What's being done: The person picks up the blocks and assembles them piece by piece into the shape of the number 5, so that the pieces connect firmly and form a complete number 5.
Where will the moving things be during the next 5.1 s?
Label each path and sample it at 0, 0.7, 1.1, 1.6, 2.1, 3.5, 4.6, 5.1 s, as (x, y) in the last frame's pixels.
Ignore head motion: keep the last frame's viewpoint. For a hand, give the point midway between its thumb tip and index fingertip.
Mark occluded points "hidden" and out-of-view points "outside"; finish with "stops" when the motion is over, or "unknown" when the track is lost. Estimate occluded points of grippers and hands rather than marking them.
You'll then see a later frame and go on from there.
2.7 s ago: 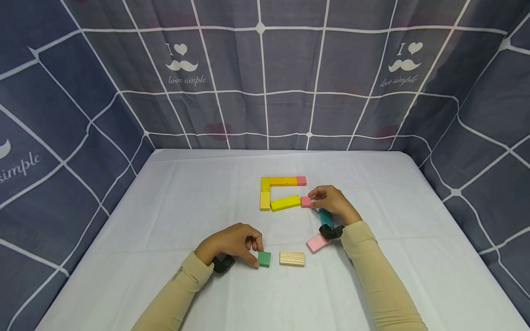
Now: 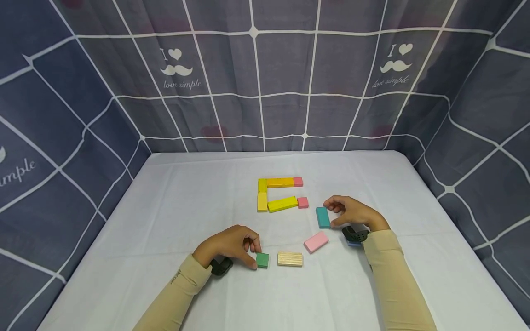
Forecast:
teal rectangular block: (323, 217) (321, 218) (318, 217) (314, 217) (313, 217) (307, 216) stops
right hand: (327, 219) (327, 220) (323, 220) (319, 220) (318, 219) (312, 218) stops

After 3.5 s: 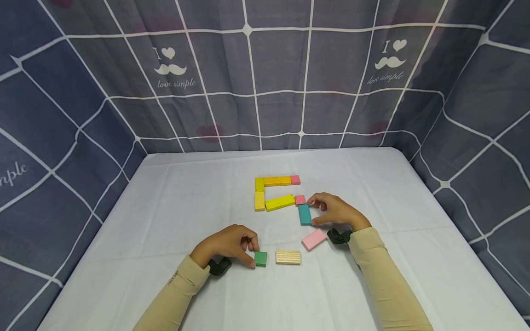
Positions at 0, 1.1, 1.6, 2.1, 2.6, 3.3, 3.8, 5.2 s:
right hand: (309, 216) (306, 216) (308, 215) (307, 217) (308, 216) (309, 216) (314, 223) (313, 237)

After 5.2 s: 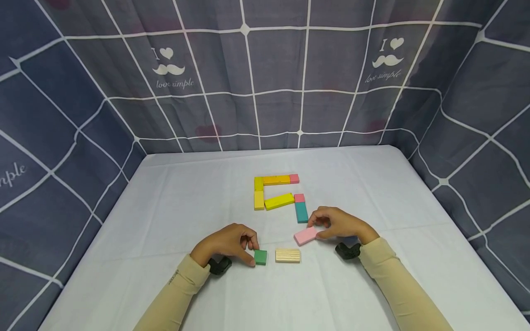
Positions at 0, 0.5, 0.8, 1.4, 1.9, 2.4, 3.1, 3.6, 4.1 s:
light pink rectangular block: (306, 235) (303, 235) (301, 234) (300, 233) (299, 232) (299, 231) stops
right hand: (313, 235) (309, 235) (307, 234) (305, 232) (305, 232) (305, 231) (304, 230) (301, 229) (299, 240)

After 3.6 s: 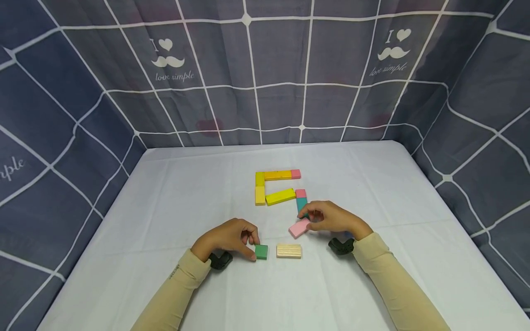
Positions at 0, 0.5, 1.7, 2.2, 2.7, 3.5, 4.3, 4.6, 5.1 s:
natural wood rectangular block: (289, 251) (289, 251) (287, 250) (283, 247) (280, 242) (278, 237) stops
green square block: (262, 252) (261, 251) (260, 251) (258, 250) (257, 244) (257, 238) stops
left hand: (253, 257) (253, 257) (252, 257) (251, 255) (249, 249) (250, 243) stops
right hand: (302, 226) (300, 237) (295, 254) (291, 250) (287, 244) (286, 239) stops

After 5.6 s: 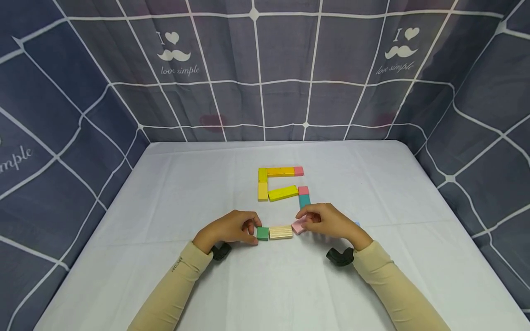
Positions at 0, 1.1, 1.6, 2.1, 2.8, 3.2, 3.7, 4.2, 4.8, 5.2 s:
light blue square block: (358, 223) (358, 223) (358, 223) (354, 227) (346, 224) (334, 219) (321, 217) (309, 214) (294, 215) (285, 215)
right hand: (300, 227) (338, 215) (348, 222) (353, 230) (346, 227) (334, 223) (320, 220) (307, 219) (292, 218) (283, 218)

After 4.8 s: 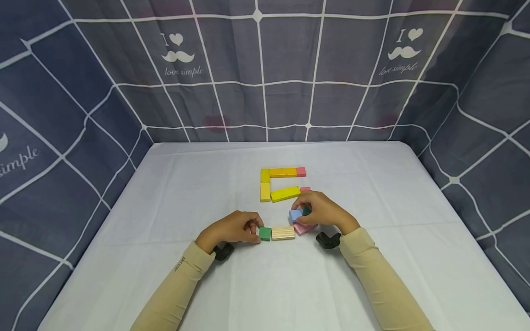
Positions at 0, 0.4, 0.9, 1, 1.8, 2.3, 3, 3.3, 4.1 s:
light blue square block: (296, 215) (288, 215) (281, 217) stops
left hand: (258, 238) (258, 238) (258, 238) (258, 238) (258, 238) (258, 239) (259, 239) (259, 239) (263, 223)
right hand: (294, 218) (285, 219) (278, 220) (277, 220) (288, 213) (306, 212) (312, 220) stops

